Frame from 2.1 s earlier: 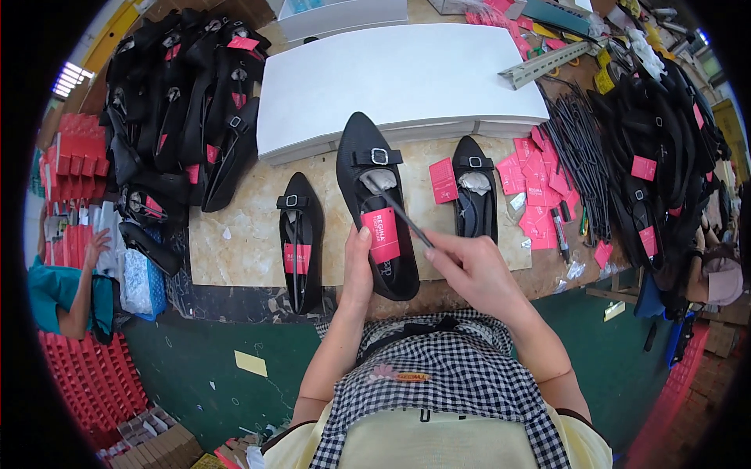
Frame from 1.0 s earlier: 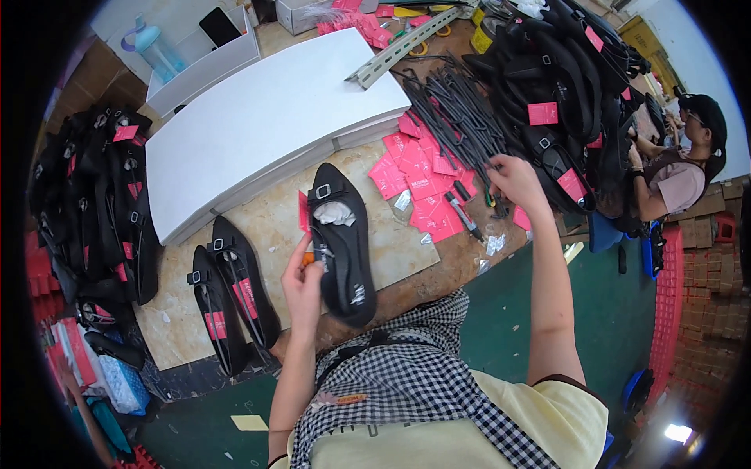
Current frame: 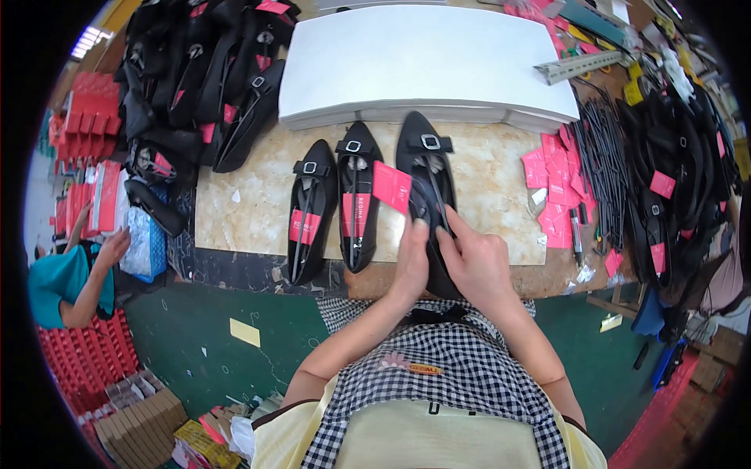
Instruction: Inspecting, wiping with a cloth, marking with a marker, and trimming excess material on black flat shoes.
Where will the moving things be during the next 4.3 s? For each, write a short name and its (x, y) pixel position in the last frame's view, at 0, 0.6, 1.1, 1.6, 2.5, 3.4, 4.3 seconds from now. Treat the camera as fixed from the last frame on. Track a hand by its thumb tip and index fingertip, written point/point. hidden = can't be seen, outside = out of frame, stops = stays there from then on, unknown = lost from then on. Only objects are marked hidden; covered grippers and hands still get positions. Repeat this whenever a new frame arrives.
black flat shoe with buckle: (311, 211) (282, 224) hidden hidden hidden hidden hidden
black flat shoe with buckle: (359, 196) (337, 192) hidden hidden hidden hidden hidden
black flat shoe with buckle: (428, 197) (331, 263) hidden hidden hidden hidden hidden
black flat shoe with buckle: (654, 234) hidden hidden (658, 256) (412, 203) (363, 209) (363, 209)
black flat shoe with buckle: hidden hidden hidden hidden (614, 171) (436, 178) (436, 178)
black flat shoe with buckle: hidden hidden hidden hidden (623, 158) (481, 211) (485, 203)
left hand: (419, 219)/(427, 204) (344, 246)/(334, 225) (132, 148)/(133, 144) (239, 102)/(243, 84) (401, 227)/(393, 205) (459, 251)/(456, 238) (460, 203)/(449, 195)
right hand: (444, 235)/(448, 208) (479, 222)/(473, 213) (471, 232)/(468, 223) (652, 280)/(655, 277) (626, 197)/(619, 185) (506, 236)/(509, 213) (494, 253)/(510, 199)

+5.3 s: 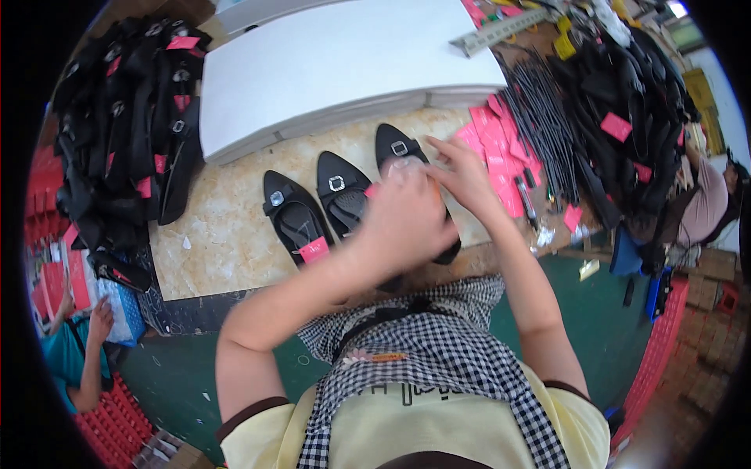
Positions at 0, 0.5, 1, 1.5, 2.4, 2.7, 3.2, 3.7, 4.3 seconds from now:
black flat shoe with buckle: (347, 205) (347, 205) (347, 205) (340, 219) (319, 237) stops
black flat shoe with buckle: (407, 174) (365, 200) (365, 200) (365, 200) (417, 183) stops
white tissue paper: hidden (428, 206) (339, 208) (336, 214) (343, 197) stops
white tissue paper: hidden hidden hidden hidden hidden (330, 57) (376, 131) (304, 246) (299, 222)
left hand: (444, 206)/(425, 184) (455, 273)/(452, 262) (309, 220)/(318, 204) (414, 284)/(397, 258) (360, 88)/(337, 75) (367, 88)/(362, 57) (400, 182)/(394, 170) (275, 222)/(261, 187) (386, 292)/(352, 261)
right hand: (428, 170)/(433, 140) (480, 194)/(464, 172) (362, 222)/(355, 184) (351, 219)/(341, 190) (388, 206)/(383, 166) (444, 218)/(457, 163) (461, 194)/(448, 161) (328, 270)/(284, 212) (303, 231)/(288, 211)

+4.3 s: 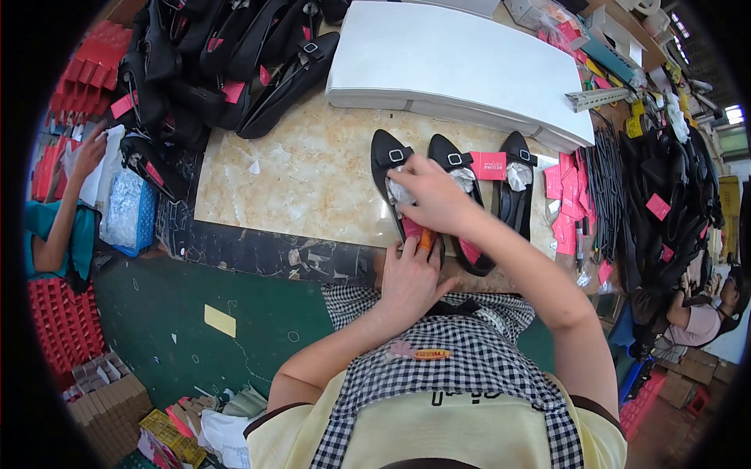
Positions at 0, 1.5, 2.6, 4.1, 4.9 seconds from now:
black flat shoe with buckle: (404, 197) (407, 210) (407, 210) (386, 202) (433, 161)
white tissue paper: (400, 190) (405, 188) (405, 188) (378, 172) (432, 132)
left hand: (456, 284)/(434, 245) (490, 223)/(503, 189) (497, 252)/(513, 257) (366, 214)/(358, 191) (387, 175)/(435, 175)
right hand: (404, 199)/(398, 174) (542, 194)/(521, 202) (506, 259)/(495, 251) (594, 197)/(598, 196) (500, 223)/(488, 201)

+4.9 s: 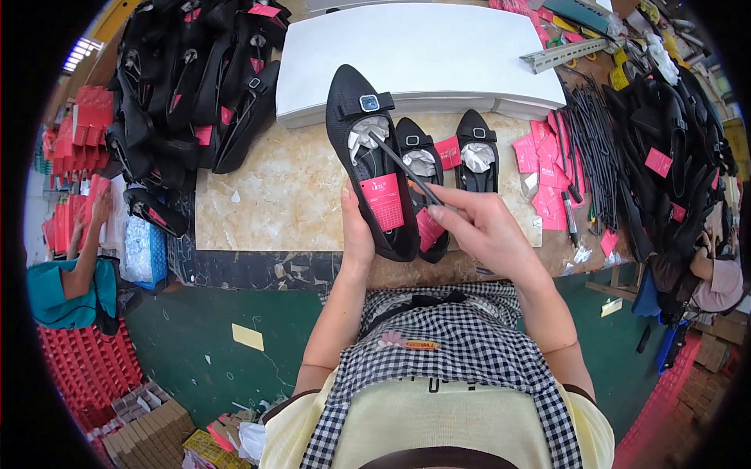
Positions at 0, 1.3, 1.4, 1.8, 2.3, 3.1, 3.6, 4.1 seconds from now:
black flat shoe with buckle: (371, 164) (312, 211) (314, 197) (310, 207) stops
black flat shoe with buckle: (421, 182) (421, 182) (421, 182) (419, 196) (406, 178) (389, 173) (381, 189) (356, 210)
black flat shoe with buckle: (476, 164) (476, 164) (476, 164) (476, 164) (476, 164) (476, 164) (476, 164) (464, 184)
thin black plastic rod: (406, 170) (315, 218) (314, 218) (305, 218) stops
thin black plastic rod: hidden hidden hidden hidden (602, 226) (415, 168) (383, 199) (350, 212)
white tissue paper: (476, 156) (476, 156) (476, 156) (476, 156) (476, 156) (476, 156) (476, 156) (461, 162)
white tissue paper: (419, 163) (419, 163) (419, 163) (412, 164) (407, 143) (387, 143) (388, 155) hidden
white tissue paper: (366, 136) (313, 187) (311, 175) (301, 182) stops
left hand: (327, 189)/(382, 175) (311, 211)/(308, 212) (313, 202)/(289, 189) (403, 199)/(395, 177) (368, 185)/(423, 192) (355, 192)/(391, 181) (352, 202)/(374, 201) (434, 190)/(439, 173)
right hand: (435, 212)/(423, 192) (543, 154)/(550, 144) (570, 153)/(580, 141) (616, 170)/(605, 156) (602, 202)/(603, 199) (430, 196)/(423, 182) (454, 204)/(443, 190) (600, 148)/(597, 150)

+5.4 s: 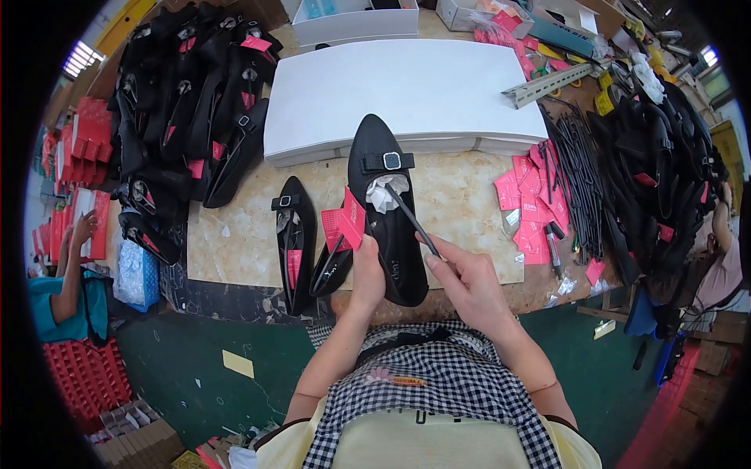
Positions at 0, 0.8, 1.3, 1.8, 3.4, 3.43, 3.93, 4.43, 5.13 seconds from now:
black flat shoe with buckle: (332, 258) (353, 225) hidden hidden hidden hidden hidden hidden hidden
black flat shoe with buckle: (388, 210) (359, 283) hidden hidden hidden hidden hidden hidden hidden
black flat shoe with buckle: hidden hidden hidden hidden (442, 234) (439, 233) (405, 233) stops
black flat shoe with buckle: hidden hidden hidden hidden (667, 246) (668, 243) (453, 214) (445, 198) (454, 221)
thin black plastic rod: (413, 222) (372, 278) hidden hidden hidden hidden hidden hidden hidden
white tissue paper: (386, 192) (372, 268) hidden hidden hidden hidden hidden hidden hidden
white tissue paper: hidden hidden hidden hidden hidden hidden (390, 94) (488, 249) (456, 217)
left hand: (364, 235)/(390, 226) (346, 273)/(334, 245) (91, 204)/(72, 189) unknown
right hand: (431, 261)/(421, 234) (472, 230)/(463, 219) (424, 247)/(419, 235) (651, 204)/(663, 195) (647, 240)/(659, 230) (649, 240)/(661, 229) (445, 218)/(454, 171) (523, 239)/(501, 226) (465, 221)/(459, 204)

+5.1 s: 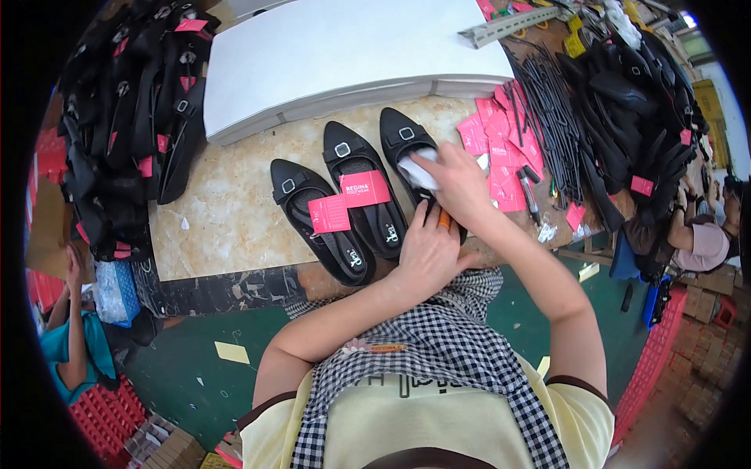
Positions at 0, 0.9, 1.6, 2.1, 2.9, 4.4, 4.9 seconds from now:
white tissue paper: (419, 169) (408, 150) (397, 152) stops
marker pen: (529, 197) (554, 198) (447, 149) (449, 153) (459, 149) (394, 173) (390, 172)
left hand: (471, 253)/(451, 215) (394, 152)/(384, 124) (401, 147)/(393, 127) (403, 149)/(394, 127) (402, 151)/(393, 126) (345, 170)/(338, 138) (345, 166)/(339, 134)
right hand: (431, 172)/(421, 155) (529, 196)/(538, 193) (414, 138)/(426, 139) (417, 139)/(427, 142) (427, 134)/(436, 138) (359, 169)/(366, 160) (357, 166)/(364, 158)

